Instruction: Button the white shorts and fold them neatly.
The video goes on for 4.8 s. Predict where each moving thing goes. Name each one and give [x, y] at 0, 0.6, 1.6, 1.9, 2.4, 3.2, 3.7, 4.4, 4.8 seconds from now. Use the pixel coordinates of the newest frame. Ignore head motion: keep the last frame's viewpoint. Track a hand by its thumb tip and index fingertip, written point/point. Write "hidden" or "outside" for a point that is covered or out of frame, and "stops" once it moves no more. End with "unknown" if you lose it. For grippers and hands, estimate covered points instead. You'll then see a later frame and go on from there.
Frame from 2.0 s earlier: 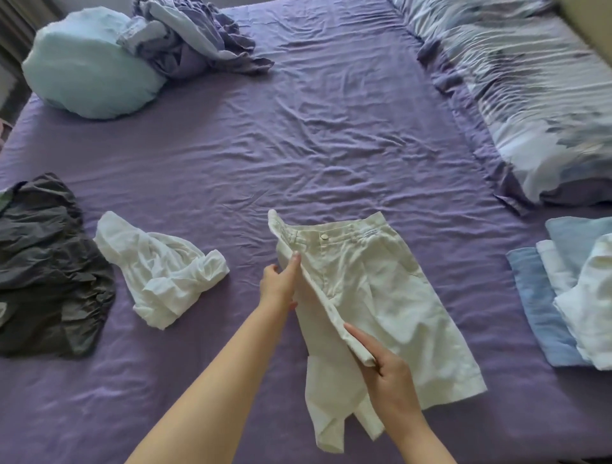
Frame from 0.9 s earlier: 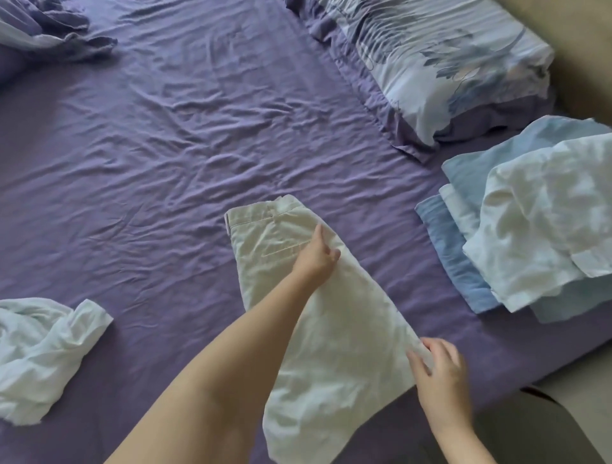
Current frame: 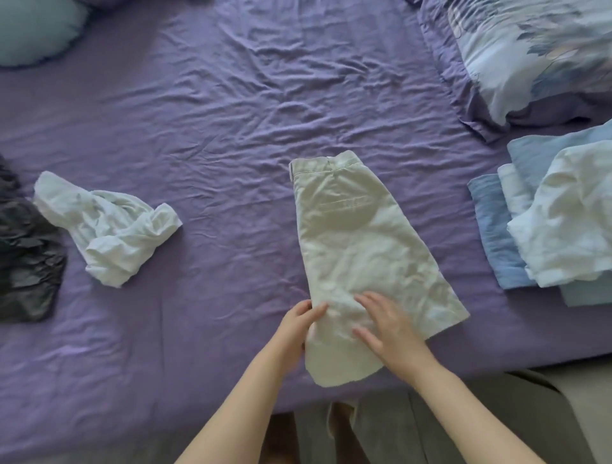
white shorts: [363, 263] [354, 253] [360, 256] [356, 264] [343, 271] [337, 272] [341, 275] [333, 265] [341, 268]
left hand: [327, 301]/[332, 303] [371, 305]/[357, 284] [361, 321]/[327, 278] [331, 331]/[317, 288] [282, 351]/[263, 303] [265, 347]/[273, 305] [338, 256]/[336, 224] [340, 202]/[331, 172] [368, 212]/[359, 181]
right hand: [352, 325]/[354, 290] [386, 288]/[380, 281] [393, 287]/[386, 282] [382, 315]/[373, 304] [352, 344]/[333, 327] [393, 312]/[383, 276] [387, 303]/[405, 269] [401, 270]/[407, 277] [396, 297]/[408, 285]

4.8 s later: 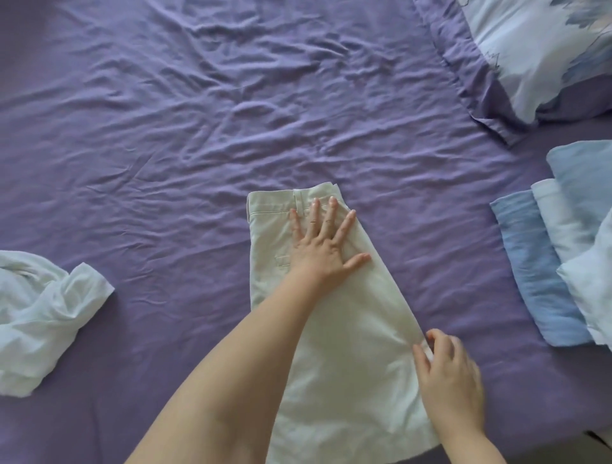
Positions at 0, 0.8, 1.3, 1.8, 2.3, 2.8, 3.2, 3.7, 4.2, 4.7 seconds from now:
white shorts: [339, 330] [313, 383] outside outside [362, 462] [349, 431] outside hidden hidden hidden
left hand: [368, 252]/[353, 208] [294, 259]/[291, 242] [313, 421]/[282, 445] [309, 441]/[301, 405] [382, 409]/[361, 346] [364, 386]/[347, 330] [294, 442]/[266, 447] outside unknown
right hand: [414, 362]/[427, 345] [322, 260]/[355, 189] [343, 442]/[392, 426] [398, 407]/[401, 368] [407, 331]/[435, 290] [386, 338]/[422, 302] [399, 411]/[423, 396] outside unknown

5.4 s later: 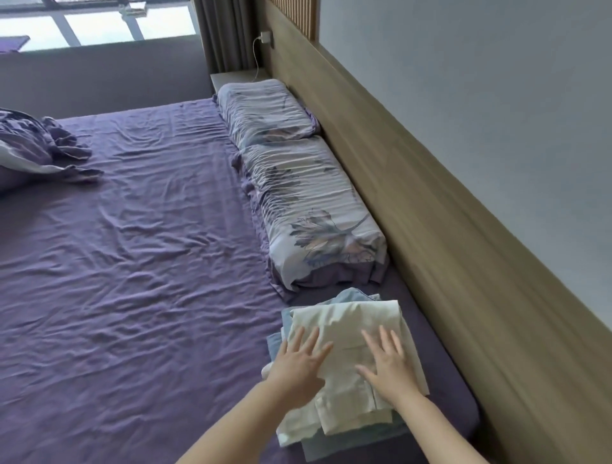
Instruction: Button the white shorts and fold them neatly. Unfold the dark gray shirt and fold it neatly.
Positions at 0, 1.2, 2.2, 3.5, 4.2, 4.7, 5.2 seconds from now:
white shorts: [346, 364] [315, 341] stops
left hand: [321, 374]/[331, 334] outside outside outside outside outside outside
right hand: [355, 360]/[365, 324] outside/[116, 457] outside outside outside outside outside

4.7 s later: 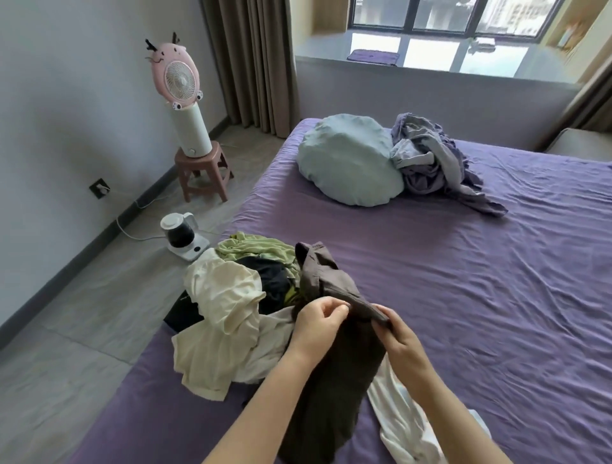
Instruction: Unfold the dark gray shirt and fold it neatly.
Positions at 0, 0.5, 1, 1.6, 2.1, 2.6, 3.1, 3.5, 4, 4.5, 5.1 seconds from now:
dark gray collared shirt: [335, 354] [493, 415] outside outside outside hidden hidden hidden hidden hidden hidden
left hand: [345, 308]/[352, 306] [483, 321]/[486, 325] outside outside unknown
right hand: [372, 323]/[363, 307] outside outside unknown

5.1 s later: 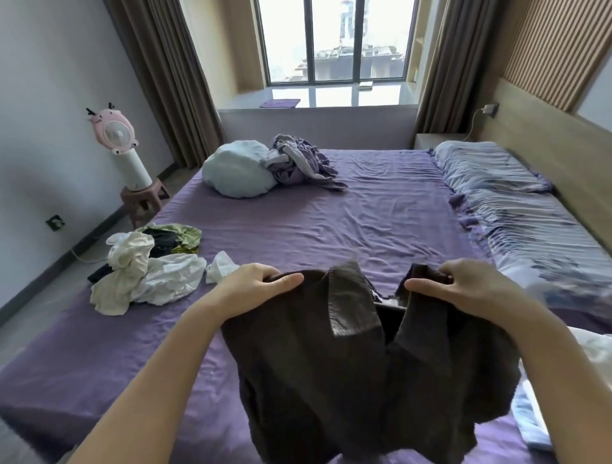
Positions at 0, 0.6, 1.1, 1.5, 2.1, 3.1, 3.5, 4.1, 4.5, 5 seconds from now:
dark gray collared shirt: [368, 378] [337, 337] [344, 330] [351, 325] [359, 316] [360, 329] [358, 338] [362, 336] [351, 328] [355, 332]
left hand: [300, 273]/[277, 298] [302, 286]/[293, 290] [309, 277]/[307, 278] [322, 274]/[318, 266] [343, 259]/[339, 260] [383, 292]/[380, 280] [381, 349]/[377, 335] [304, 329]/[302, 316] [282, 322]/[284, 306] [294, 370]/[292, 346]
right hand: [406, 283]/[440, 294] [370, 285]/[380, 286] [380, 278]/[385, 279] [375, 281]/[380, 273] [400, 279]/[414, 282] [390, 302]/[399, 293] [388, 351]/[394, 343] [326, 344]/[330, 336] [314, 345]/[321, 333] [315, 372]/[325, 373]

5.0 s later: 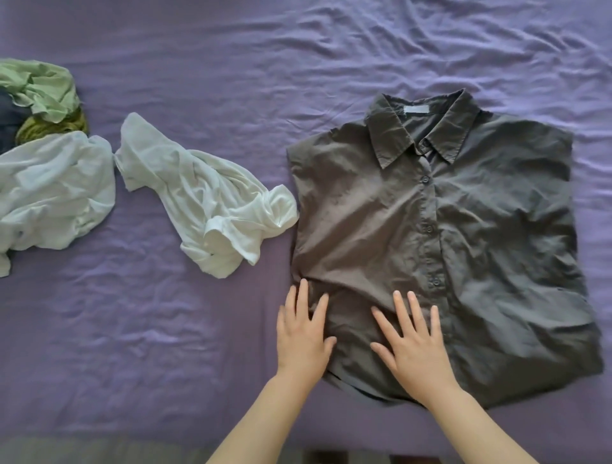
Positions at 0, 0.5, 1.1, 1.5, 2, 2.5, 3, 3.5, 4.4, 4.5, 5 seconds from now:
dark gray collared shirt: [435, 254] [438, 254] [433, 254] [439, 253] [453, 237] [437, 224] [438, 183] [432, 166] [405, 183] [400, 182] [429, 177]
left hand: [334, 329]/[322, 289] [295, 360]/[295, 340] [442, 416]/[447, 363] [414, 408]/[428, 401] [447, 294]/[441, 283] [382, 236]/[384, 237] [389, 135]/[402, 120] [429, 144]/[437, 134] [497, 203]/[476, 188] [491, 206]/[468, 186] [436, 187]/[416, 180]
right hand: [374, 335]/[381, 317] [395, 368]/[398, 346] [473, 391]/[471, 354] [469, 438]/[452, 386] [499, 309]/[489, 289] [479, 217]/[477, 222] [492, 131]/[508, 123] [457, 125]/[456, 101] [538, 184]/[547, 150] [555, 185]/[556, 148] [479, 153]/[492, 130]

